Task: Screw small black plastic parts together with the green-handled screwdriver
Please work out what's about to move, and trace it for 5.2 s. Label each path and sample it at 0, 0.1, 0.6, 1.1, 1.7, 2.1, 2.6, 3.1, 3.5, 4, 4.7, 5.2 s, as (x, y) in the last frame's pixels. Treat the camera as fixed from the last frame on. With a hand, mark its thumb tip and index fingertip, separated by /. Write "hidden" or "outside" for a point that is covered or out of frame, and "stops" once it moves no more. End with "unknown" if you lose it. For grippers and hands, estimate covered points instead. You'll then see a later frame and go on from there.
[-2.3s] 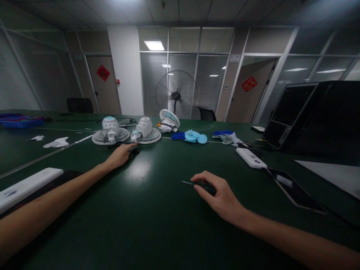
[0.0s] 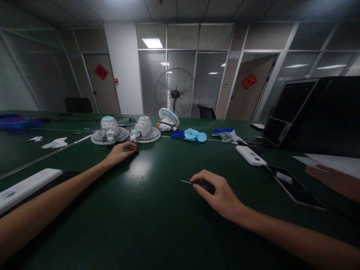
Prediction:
small black plastic part: (135, 152) (139, 154) (178, 193) (177, 195) (178, 195) (157, 164) (132, 151) stops
left hand: (136, 152)/(137, 148) (140, 154)/(142, 149) (176, 196)/(182, 184) (176, 198)/(182, 184) (175, 202)/(183, 190) (155, 167)/(161, 162) (135, 154)/(133, 148) (127, 157)/(124, 157) (119, 159)/(119, 158) (125, 161)/(123, 160) (129, 158)/(127, 159) (133, 149)/(131, 149)
right hand: (196, 186)/(191, 183) (195, 186)/(192, 183) (199, 192)/(193, 186) (197, 195)/(190, 188) (195, 190)/(190, 183) (196, 192)/(191, 184) stops

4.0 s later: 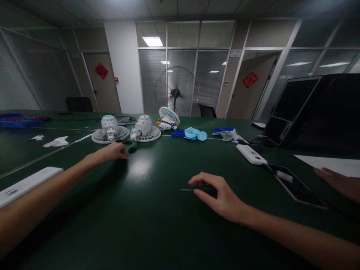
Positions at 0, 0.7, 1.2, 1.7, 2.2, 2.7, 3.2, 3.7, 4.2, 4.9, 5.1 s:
small black plastic part: (132, 150) (132, 150) (132, 150) (133, 150) (133, 151) (171, 180) (177, 194) (178, 194) (166, 174) (137, 152) (137, 152)
left hand: (126, 159)/(123, 159) (129, 157)/(127, 158) (134, 148)/(131, 148) (135, 148)/(134, 148) (135, 147)/(133, 149) (168, 181)/(169, 179) (175, 198)/(179, 192) (176, 199)/(179, 194) (163, 176)/(168, 174) (132, 154)/(131, 153) (130, 154)/(127, 154)

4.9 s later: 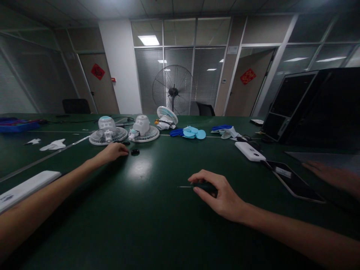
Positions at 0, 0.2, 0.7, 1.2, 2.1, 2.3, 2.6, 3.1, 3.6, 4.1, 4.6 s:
small black plastic part: (135, 152) (135, 152) (135, 152) (136, 152) (151, 156) (168, 177) (174, 190) (174, 192) (175, 192) (146, 156) (128, 149)
left hand: (130, 155)/(129, 153) (128, 154)/(125, 155) (136, 149)/(134, 149) (137, 150)/(136, 148) (151, 158)/(152, 152) (167, 177)/(171, 167) (173, 193)/(179, 180) (174, 195)/(179, 181) (173, 202)/(181, 189) (146, 159)/(151, 155) (131, 153)/(130, 147)

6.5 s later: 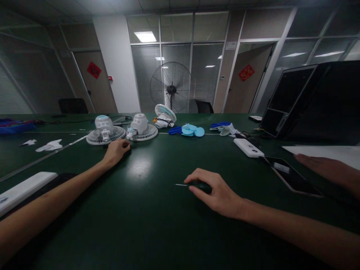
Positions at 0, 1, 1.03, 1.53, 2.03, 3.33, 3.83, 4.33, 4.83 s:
small black plastic part: (127, 148) (126, 148) (126, 148) (125, 147) (126, 147) (141, 149) (177, 183) stops
left hand: (130, 147)/(130, 146) (128, 144)/(129, 144) (128, 144)/(128, 144) (125, 144)/(126, 144) (128, 145)/(127, 144) (141, 150)/(145, 148) (174, 185)/(180, 179) (175, 186)/(178, 183) (177, 187)/(179, 184)

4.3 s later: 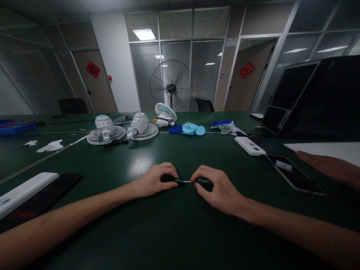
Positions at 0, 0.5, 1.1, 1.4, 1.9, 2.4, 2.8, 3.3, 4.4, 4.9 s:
small black plastic part: (179, 183) (180, 183) (163, 161) (139, 148) (133, 147) (133, 147) (133, 147) (133, 147) (132, 147) (163, 163)
left hand: (176, 186)/(179, 182) (178, 187)/(180, 183) (162, 163)/(164, 161) (139, 149)/(140, 147) (133, 149)/(130, 147) (126, 150)/(125, 149) (128, 150)/(127, 150) (129, 147)/(127, 145) (133, 145)/(132, 144) (163, 165)/(165, 163)

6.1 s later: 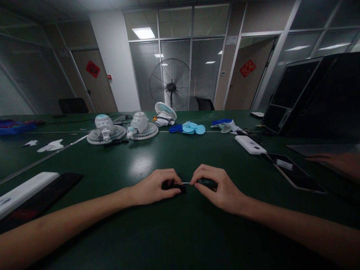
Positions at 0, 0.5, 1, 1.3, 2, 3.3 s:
small black plastic part: (181, 189) (155, 155) (127, 146) stops
left hand: (180, 193)/(182, 188) (155, 158)/(157, 157) (130, 149)/(126, 146) (125, 150)/(120, 147) (122, 143)/(121, 142) (129, 144)/(127, 144)

